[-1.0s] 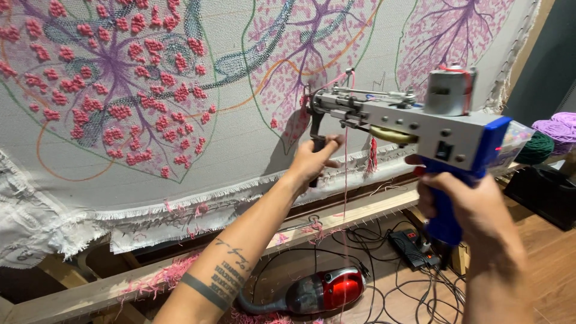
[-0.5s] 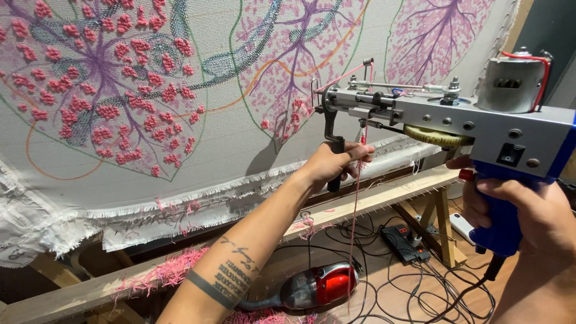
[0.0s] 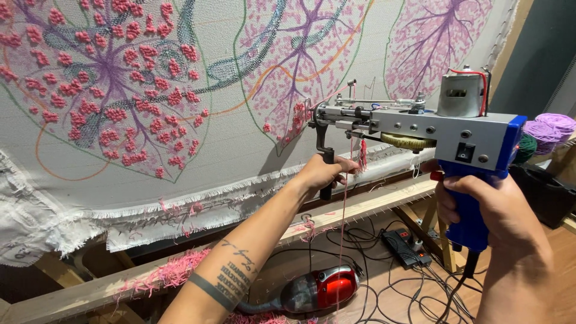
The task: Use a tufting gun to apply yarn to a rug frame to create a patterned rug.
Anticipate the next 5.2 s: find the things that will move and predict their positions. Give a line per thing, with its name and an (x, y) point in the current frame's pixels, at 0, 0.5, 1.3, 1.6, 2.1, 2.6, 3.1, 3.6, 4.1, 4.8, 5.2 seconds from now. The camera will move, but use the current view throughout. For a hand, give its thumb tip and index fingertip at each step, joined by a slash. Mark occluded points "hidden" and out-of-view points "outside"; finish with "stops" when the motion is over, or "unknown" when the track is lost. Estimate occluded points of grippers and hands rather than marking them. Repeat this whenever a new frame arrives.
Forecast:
blue and silver tufting gun: (436, 135) (399, 132) (393, 127) (433, 127) (480, 122) (502, 120) (486, 118) (460, 130) (446, 135) (455, 151) (438, 169)
left hand: (354, 166)/(355, 169) (338, 149)/(334, 154) (331, 140)/(326, 143) (354, 145)/(362, 149) (370, 134)/(377, 136) (301, 115)/(297, 107) (288, 110)/(289, 111) (350, 154)/(344, 156) (366, 165)/(369, 169) (356, 159)/(363, 159) (340, 165)/(349, 164)
right hand: (450, 184)/(434, 174) (403, 179)/(401, 173) (393, 172)/(385, 161) (447, 177)/(440, 173) (495, 179)/(469, 162) (516, 185)/(480, 162) (502, 185)/(479, 166) (485, 191)/(458, 173) (472, 192)/(455, 178) (472, 194)/(455, 182) (449, 211)/(429, 196)

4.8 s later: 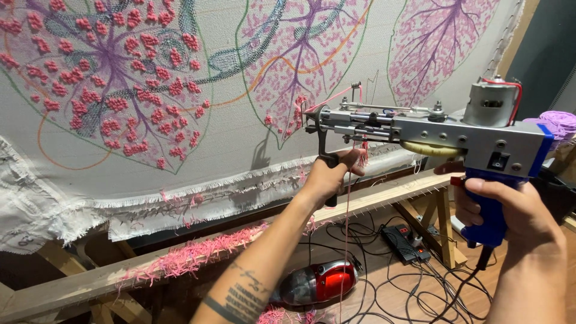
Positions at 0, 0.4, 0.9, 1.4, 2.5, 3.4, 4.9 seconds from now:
blue and silver tufting gun: (459, 144) (441, 162) (429, 159) (454, 156) (468, 144) (443, 137) (469, 118)
left hand: (358, 151)/(364, 151) (341, 157)/(350, 156) (327, 170)/(341, 160) (341, 184)/(354, 183) (361, 164)/(358, 161) (343, 156)/(342, 157) (369, 143)/(372, 152)
right hand: (475, 188)/(458, 176) (450, 205)/(430, 190) (433, 199)/(410, 186) (470, 202)/(458, 196) (479, 198)/(461, 179) (453, 193)/(433, 172) (481, 180)/(455, 160)

